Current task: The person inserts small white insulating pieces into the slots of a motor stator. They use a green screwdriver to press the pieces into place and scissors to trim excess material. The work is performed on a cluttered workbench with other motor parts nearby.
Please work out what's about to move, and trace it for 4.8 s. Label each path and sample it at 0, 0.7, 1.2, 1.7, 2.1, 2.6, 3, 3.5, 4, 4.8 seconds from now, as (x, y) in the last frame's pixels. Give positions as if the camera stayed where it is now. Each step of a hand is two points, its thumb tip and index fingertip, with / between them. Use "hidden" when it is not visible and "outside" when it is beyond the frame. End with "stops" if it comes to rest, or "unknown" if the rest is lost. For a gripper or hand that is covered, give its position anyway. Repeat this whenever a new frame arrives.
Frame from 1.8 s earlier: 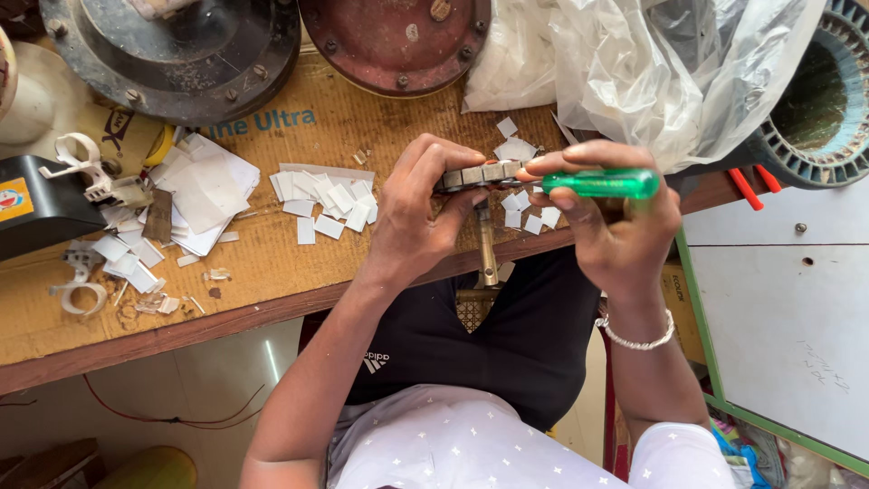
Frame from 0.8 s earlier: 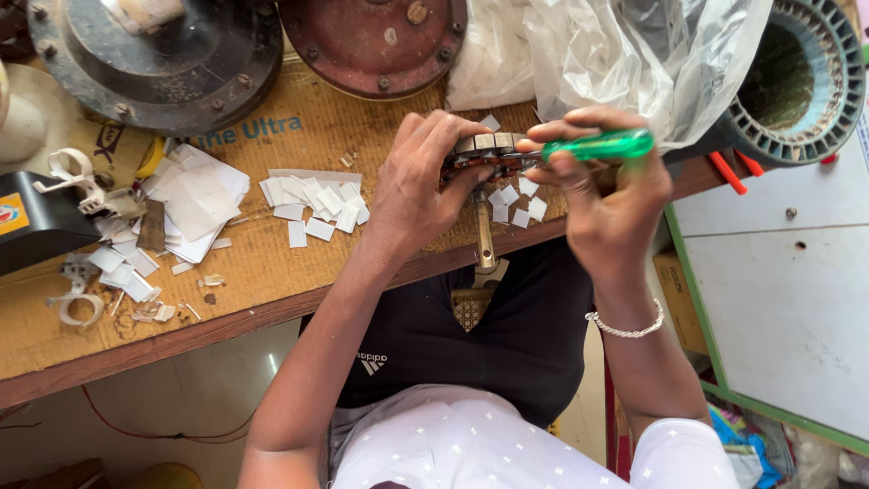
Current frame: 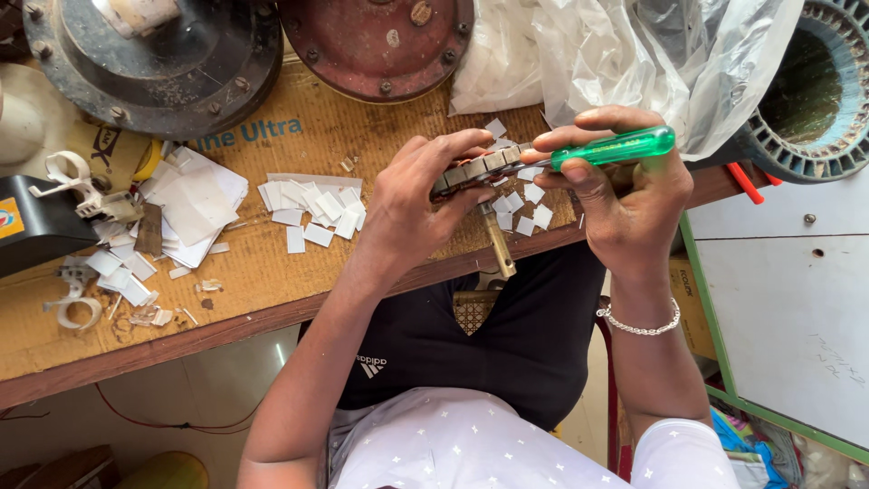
motor stator with copper windings and shaft: (479, 171) (482, 166) (479, 166) (475, 172) (473, 174) (474, 172) (474, 169) (479, 165) (493, 160) (484, 162)
green-handled screwdriver: (597, 152) (585, 164) (597, 148) (604, 159) (601, 161) (602, 158) (593, 161) (576, 160) (574, 184) (570, 159)
left hand: (490, 194)/(485, 132) (484, 181)/(486, 140) (481, 188)/(472, 127) (479, 193)/(476, 151) (474, 193)/(478, 150) (477, 191)/(478, 148) (475, 191)/(482, 132) (479, 184)/(486, 141) (476, 180)/(488, 142) (478, 181)/(494, 140)
right hand: (569, 157)/(589, 123) (556, 165)/(578, 129) (579, 156)/(596, 116) (579, 168)/(600, 130) (579, 169)/(596, 132) (580, 168)/(596, 131) (566, 162)/(588, 129) (541, 163)/(567, 133) (540, 181)/(565, 155) (541, 176)/(559, 133)

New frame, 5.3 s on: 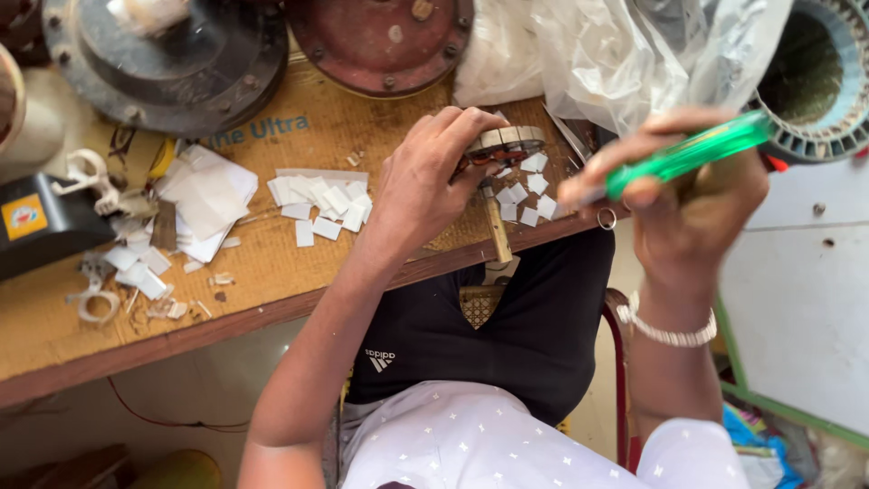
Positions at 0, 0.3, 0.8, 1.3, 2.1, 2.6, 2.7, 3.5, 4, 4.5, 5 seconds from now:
motor stator with copper windings and shaft: (500, 147) (489, 158) (493, 154) (486, 177) (478, 175) (472, 178) (472, 181) (471, 173) stops
green-handled screwdriver: (668, 163) (426, 310) (343, 166) stops
steel scissors: (576, 149) (576, 149) (576, 149) (576, 149) (576, 149) (576, 149) (576, 149) (602, 176) (605, 179) (613, 258) (566, 315)
small white insulating piece: (530, 216) (530, 216) (530, 216) hidden hidden hidden hidden (537, 219) (526, 247) (547, 284) (585, 280)
left hand: (489, 168)/(496, 124) (471, 183)/(484, 130) (474, 187)/(489, 130) (470, 195)/(486, 139) (463, 202)/(476, 148) (450, 199)/(472, 159) (452, 194)/(476, 155) (518, 268)/(530, 214) (503, 255)/(514, 254) (535, 288)/(538, 267) (571, 273)/(572, 267)
right hand: (655, 195)/(656, 139) (424, 338)/(424, 294) (466, 295)/(470, 276) (504, 196)/(501, 144) (497, 197)/(478, 143) (492, 188)/(475, 131) (486, 189)/(475, 131) (613, 214)/(634, 194) (606, 223)/(651, 186) (585, 309)/(588, 279) (556, 391)/(525, 340)

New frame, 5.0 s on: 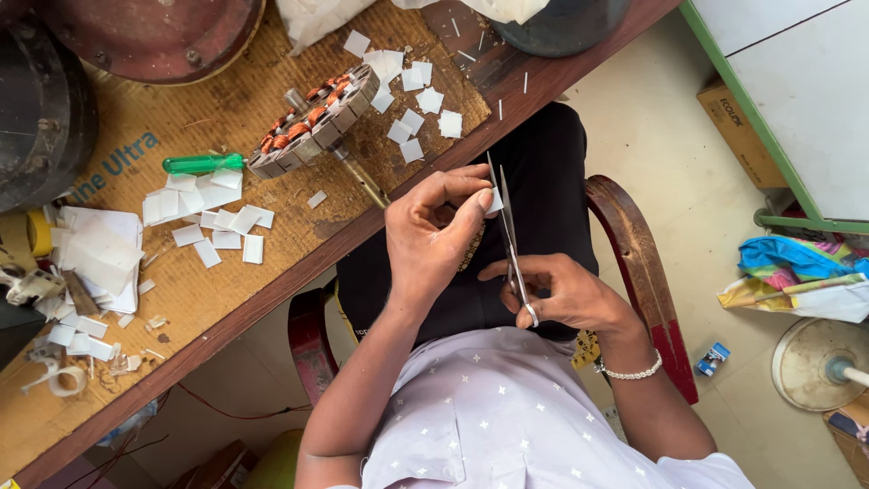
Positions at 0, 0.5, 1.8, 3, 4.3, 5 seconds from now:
steel scissors: (509, 238) (512, 224) (560, 173) (508, 221) (526, 104) (479, 48)
small white insulating piece: (493, 201) (497, 188) (478, 171) (491, 189) (474, 214) (436, 199)
left hand: (483, 196)/(485, 187) (487, 186)/(490, 175) (468, 170)/(469, 167) (482, 190)/(486, 180) (462, 219)/(464, 214) (431, 210)/(427, 204)
right hand: (502, 328)/(476, 277) (509, 315)/(485, 265) (520, 267)/(511, 226) (505, 316)/(487, 258) (552, 174)/(553, 121) (438, 212)/(430, 184)

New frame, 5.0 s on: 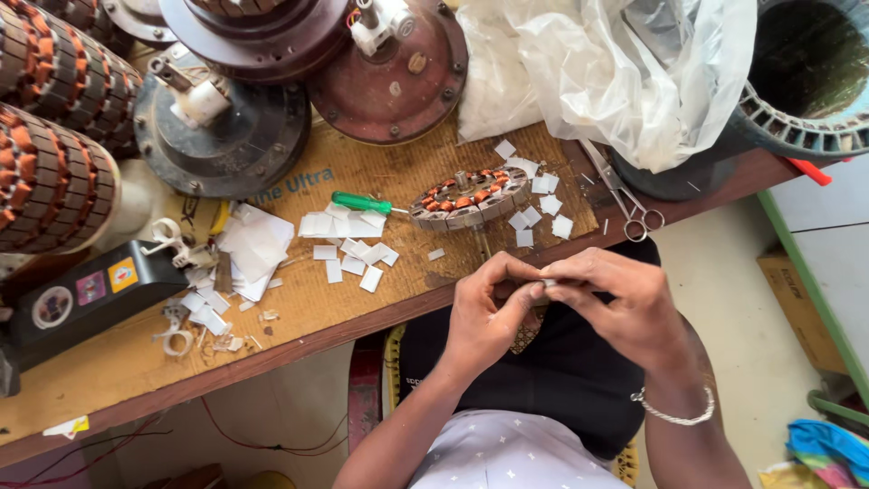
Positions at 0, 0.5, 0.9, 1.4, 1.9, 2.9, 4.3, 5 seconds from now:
small white insulating piece: (549, 281) (532, 289) (513, 286) (520, 284) (529, 282) (522, 299) (501, 300) (482, 286)
left hand: (539, 289)/(537, 283) (525, 291)/(530, 288) (509, 290)/(509, 290) (524, 289)/(519, 275) (520, 292)/(518, 286) (512, 303)/(511, 300) (493, 306)/(495, 302) (483, 294)/(485, 284)
right hand: (551, 292)/(551, 268) (542, 301)/(544, 288) (525, 292)/(530, 280) (532, 278)/(532, 269) (536, 279)/(539, 274) (521, 308)/(535, 299) (503, 305)/(514, 300) (498, 299)/(496, 281)

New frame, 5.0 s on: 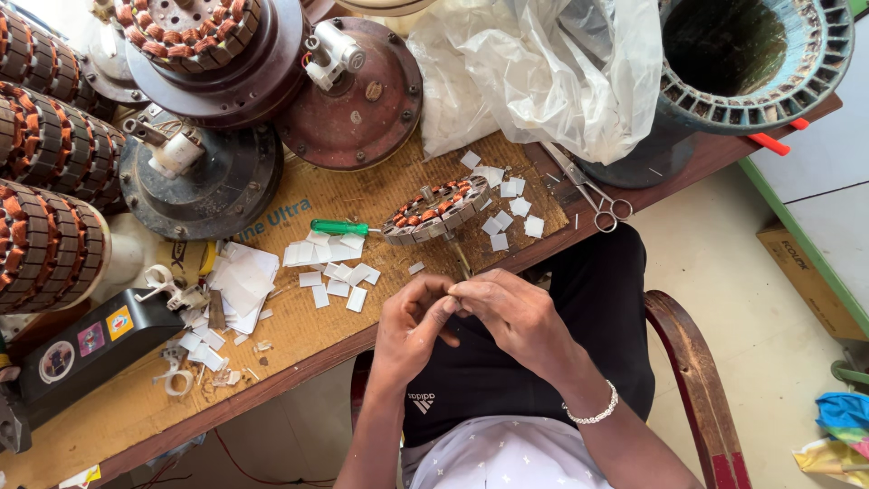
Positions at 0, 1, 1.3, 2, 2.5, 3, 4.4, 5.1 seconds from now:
small white insulating piece: (451, 292) (470, 303) (471, 302) (479, 291) (474, 294) (487, 290) (504, 311) (506, 301)
left hand: (455, 300)/(457, 290) (465, 306)/(463, 302) (464, 305)/(464, 301) (473, 295)/(469, 290) (468, 291)/(468, 283) (479, 300)/(475, 284) (498, 325)/(498, 297) (501, 321)/(488, 292)
right hand: (465, 302)/(458, 285) (479, 301)/(479, 294) (477, 299)/(478, 292) (481, 286)/(488, 285) (471, 295)/(483, 282) (491, 294)/(492, 288) (511, 308)/(515, 304) (520, 294)/(519, 288)

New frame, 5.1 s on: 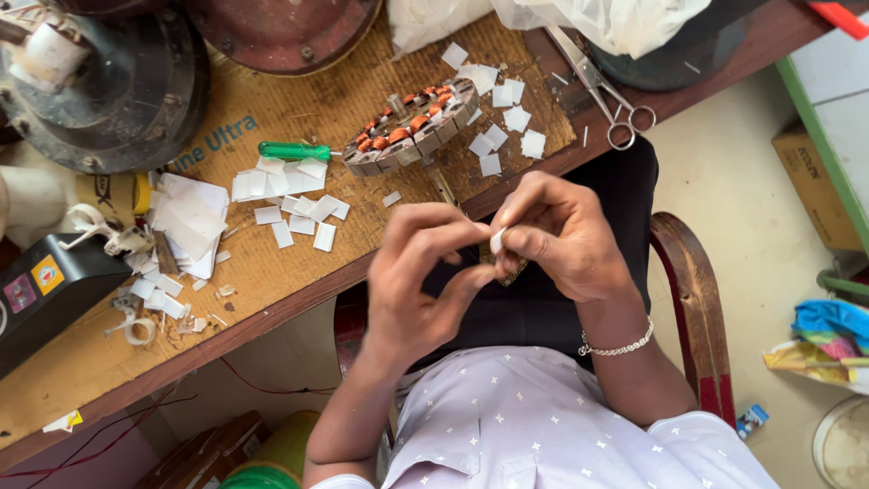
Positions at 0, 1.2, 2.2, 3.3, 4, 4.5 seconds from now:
motor stator with copper windings and shaft: (410, 129) (399, 109) (402, 101) (423, 115) (406, 134) (428, 128)
small white insulating piece: (497, 240) (410, 111) (393, 102) (421, 119) (400, 142) (407, 140)
left hand: (491, 267)/(475, 234) (402, 125)/(385, 69) (385, 122)/(370, 81) (396, 135)/(393, 92) (381, 158)/(386, 86) (407, 154)/(401, 102)
right hand: (514, 231)/(513, 223) (427, 106)/(412, 97) (409, 95)/(400, 87) (431, 116)/(429, 105) (416, 143)/(410, 128) (430, 138)/(407, 132)

